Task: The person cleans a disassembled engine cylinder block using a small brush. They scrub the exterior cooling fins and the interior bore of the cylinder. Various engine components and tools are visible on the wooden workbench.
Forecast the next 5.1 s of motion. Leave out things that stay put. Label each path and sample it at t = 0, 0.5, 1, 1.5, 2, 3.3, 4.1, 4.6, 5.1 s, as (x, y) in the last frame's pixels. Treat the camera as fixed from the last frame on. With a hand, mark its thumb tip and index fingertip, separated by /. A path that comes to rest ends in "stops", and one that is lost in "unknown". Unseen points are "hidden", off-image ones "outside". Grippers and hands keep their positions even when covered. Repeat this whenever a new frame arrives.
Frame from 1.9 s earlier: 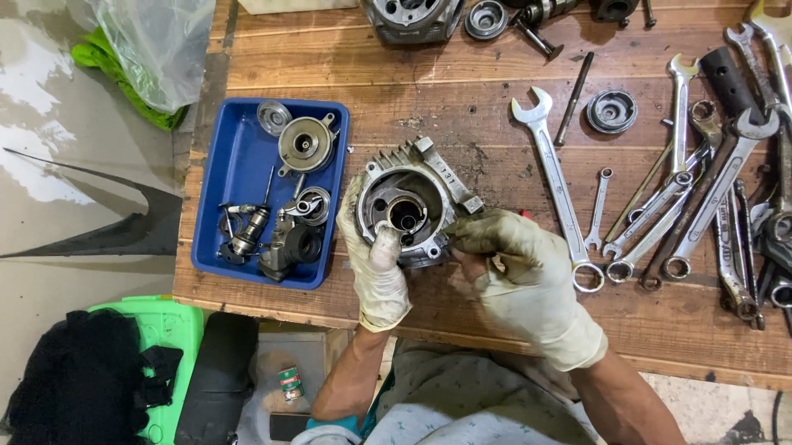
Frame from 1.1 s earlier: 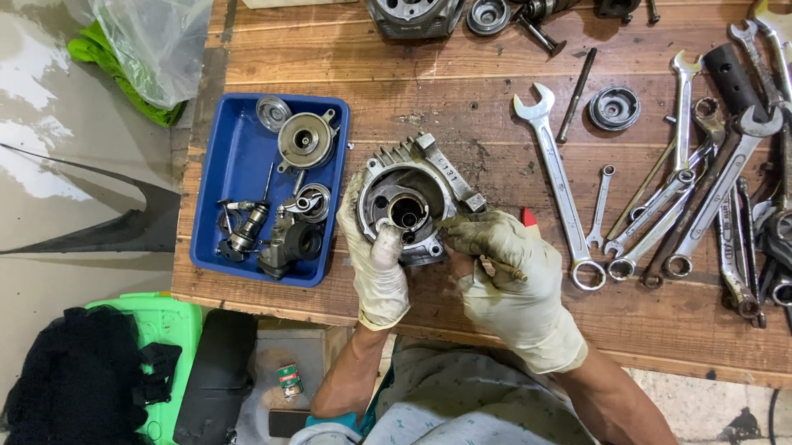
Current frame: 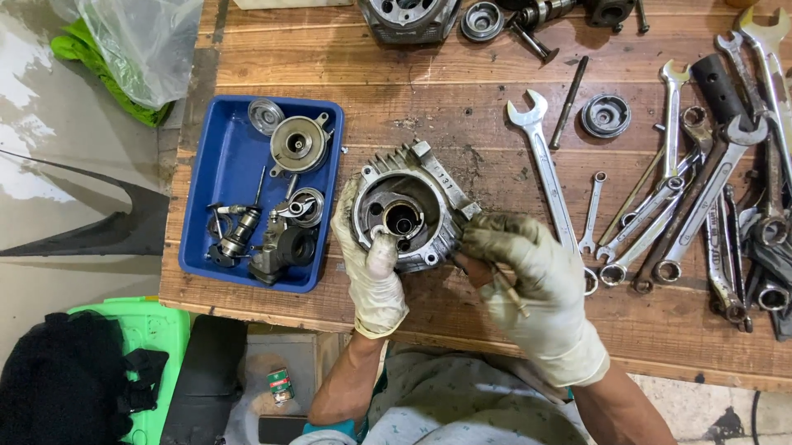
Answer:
thin brass-colored scraping tool: (505, 286) (495, 307) (464, 300) (483, 281) (489, 282) (488, 300) hidden hidden (543, 296)
left hand: (388, 228)/(350, 189) (383, 237)/(348, 190) (384, 233)/(345, 193) (385, 224)/(347, 182) (392, 233)/(350, 184) (382, 232)/(344, 184) (412, 245)/(376, 187) (432, 239)/(394, 184) (390, 252)/(352, 201)
right hand: (467, 252)/(471, 245) (467, 273)/(470, 257) (463, 272)/(458, 250) (458, 245)/(454, 246) (454, 247)/(461, 248) (462, 270)/(453, 253) (722, 239)/(713, 193) (589, 268)/(592, 248) (535, 302)/(559, 294)

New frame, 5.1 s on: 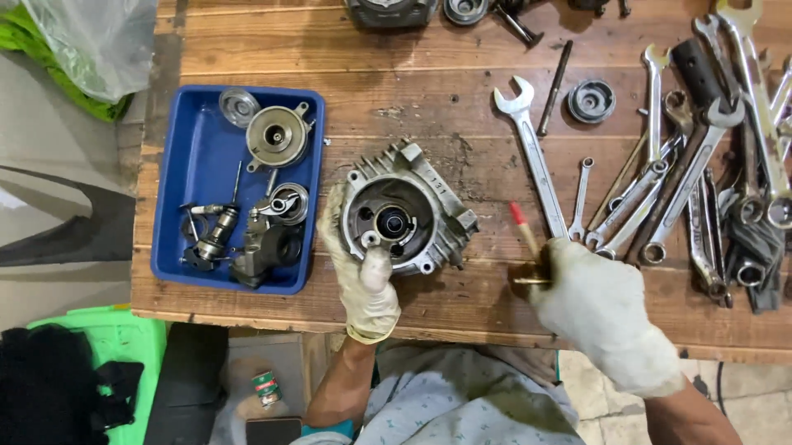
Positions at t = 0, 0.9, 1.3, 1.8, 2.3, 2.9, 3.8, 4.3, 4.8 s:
finned metal engine cylinder head: (400, 213) (387, 210) (388, 210) (385, 209) (385, 204) (390, 206) (392, 207) (400, 201) (402, 199)
thin brass-colored scraping tool: (532, 281) (487, 256) (482, 245) (469, 233) (457, 221) hidden hidden hidden (528, 208)
small paintbrush with red-tipped wooden handle: (528, 241) (483, 230) (480, 211) (434, 147) (447, 181) (476, 204) (532, 239) (516, 249) (562, 268)
left hand: (380, 246)/(334, 193) (371, 243)/(324, 189) (370, 244)/(324, 186) (369, 238)/(327, 182) (367, 232)/(329, 179) (369, 234)/(327, 180) (370, 223)/(327, 176) (379, 218)/(333, 172) (379, 212)/(338, 168)
right hand: (525, 287)/(547, 278) (472, 253)/(474, 232) (474, 269)/(440, 216) (416, 182)/(402, 157) (457, 210)/(448, 227) (447, 235)/(449, 240) (472, 231)/(481, 221) (498, 268)/(501, 266) (519, 221)/(528, 188)

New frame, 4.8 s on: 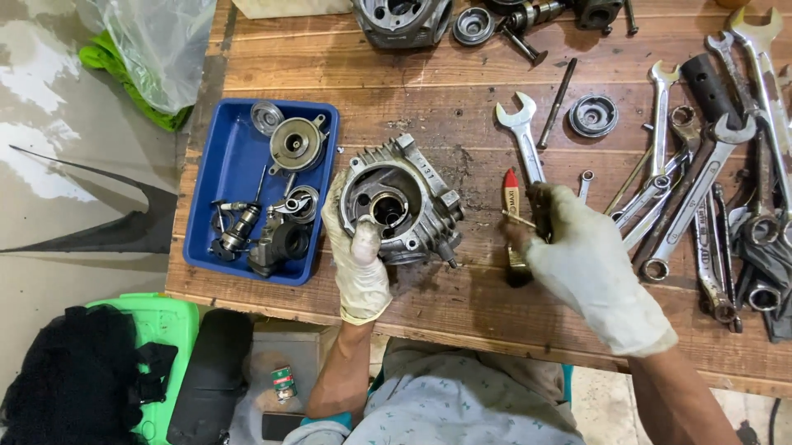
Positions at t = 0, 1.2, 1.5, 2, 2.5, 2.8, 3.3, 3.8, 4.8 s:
thin brass-colored scraping tool: (521, 220) (496, 198) (468, 201) (476, 200) (484, 199) (489, 199) (493, 197) stops
left hand: (372, 214)/(342, 175) (358, 219)/(331, 177) (359, 204)/(337, 169) (360, 202)/(342, 167) (363, 203)/(344, 165) stops
right hand: (510, 232)/(524, 201) (486, 203)/(488, 187) (482, 219)/(468, 207) (497, 209)/(465, 199) (501, 216)/(479, 192) (500, 201)/(476, 190) (494, 187)/(482, 187) (486, 188)/(484, 187) (489, 193)/(481, 189)

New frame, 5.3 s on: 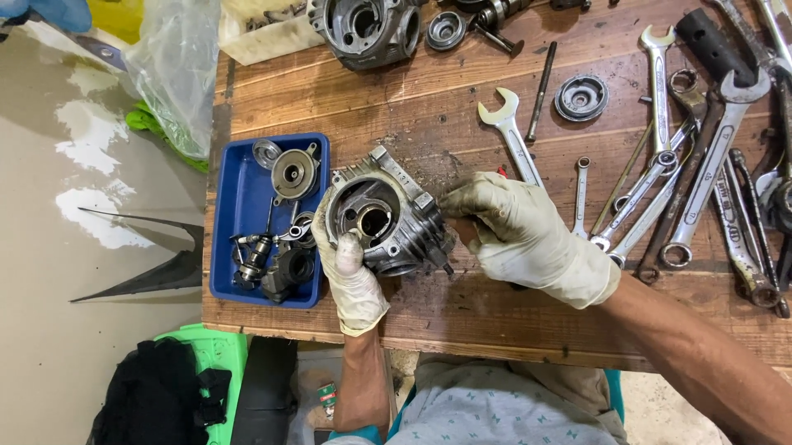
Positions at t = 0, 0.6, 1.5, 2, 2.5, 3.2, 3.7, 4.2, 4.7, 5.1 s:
finned metal engine cylinder head: (382, 215) (384, 214) (381, 214) (407, 197) stops
thin brass-colored scraping tool: (463, 215) (475, 242) (470, 207) (500, 202) (503, 199) (504, 203) stops
left hand: (351, 224)/(332, 191) (350, 225)/(328, 191) (356, 223)/(332, 189) (385, 199)/(352, 168) (381, 205)/(348, 171) (392, 195)/(350, 162) (387, 203)/(348, 169) stops
right hand: (455, 205)/(445, 209) (461, 229)/(440, 212) (482, 219)/(459, 215) (501, 201)/(472, 191) (479, 185)/(472, 189) (491, 216)/(473, 208) (487, 198)/(468, 192) (476, 181)/(477, 176) (465, 184)/(469, 181) (474, 185)/(468, 182)

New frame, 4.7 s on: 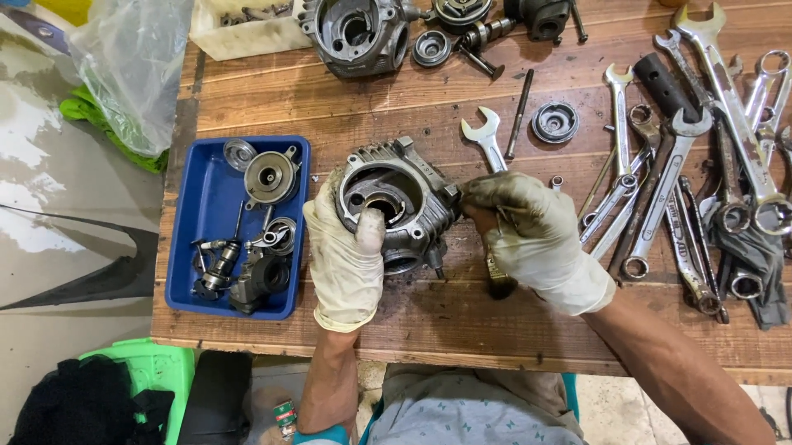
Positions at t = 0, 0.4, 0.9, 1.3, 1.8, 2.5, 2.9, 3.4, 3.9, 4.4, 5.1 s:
finned metal engine cylinder head: (396, 203) (394, 202) (395, 203) (393, 204) (395, 205) (377, 213) (369, 210) (370, 212) (370, 211) (371, 212) (363, 237)
thin brass-colored scraping tool: (495, 214) (495, 216) (498, 209) (499, 216) (503, 218) (519, 227) (494, 239) (485, 242) (484, 234) (487, 238) (483, 268)
left hand: (373, 209)/(336, 172) (372, 208)/(337, 172) (372, 209)/(338, 172) (369, 209)/(335, 174) (367, 210)/(336, 175) (351, 215)/(321, 178) (355, 215)/(325, 182) (346, 223)/(321, 188) (338, 221)/(314, 185) (346, 213)/(319, 177) (339, 233)/(322, 205)
right hand: (458, 194)/(464, 191) (467, 196)/(465, 192) (464, 193)/(471, 186) (461, 194)/(470, 190) (464, 199)/(469, 197) (473, 219)/(479, 203) (457, 240)/(451, 217) (453, 234)/(438, 215) (456, 222)/(440, 213) (467, 230)/(444, 195) (447, 248)/(449, 219)

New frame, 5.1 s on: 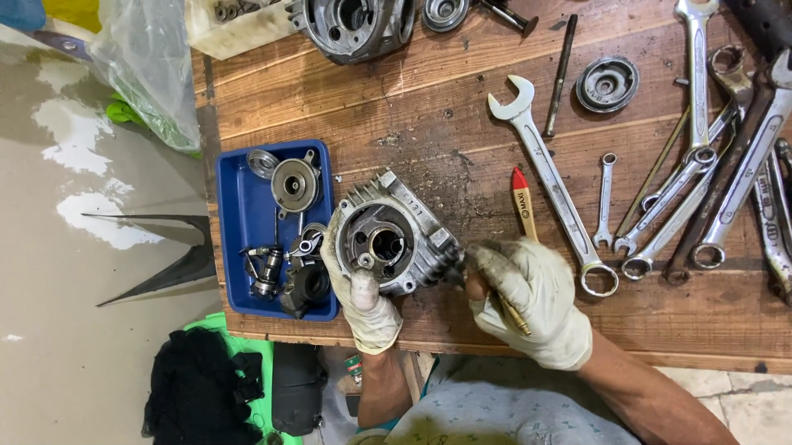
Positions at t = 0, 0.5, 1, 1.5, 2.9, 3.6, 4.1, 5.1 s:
finned metal engine cylinder head: (394, 235) (396, 234) (395, 234) (399, 236) (402, 230) (394, 239) (394, 243) (397, 269)
thin brass-colored scraping tool: (510, 308) (502, 305) (490, 312) (516, 283) (499, 306) (479, 316) (487, 314) (482, 338)
left hand: (368, 235)/(349, 207) (364, 233)/(346, 202) (363, 235)/(346, 202) (366, 239)/(347, 205) (376, 249)/(355, 212) (370, 270)/(338, 211) (364, 291)/(330, 227) (410, 324)/(370, 253)
right hand: (472, 282)/(470, 256) (480, 272)/(481, 254) (473, 287)/(468, 248) (471, 256)/(466, 247) (472, 261)/(470, 260) (432, 293)/(431, 285) (441, 311)/(436, 297) (442, 294)/(452, 290)

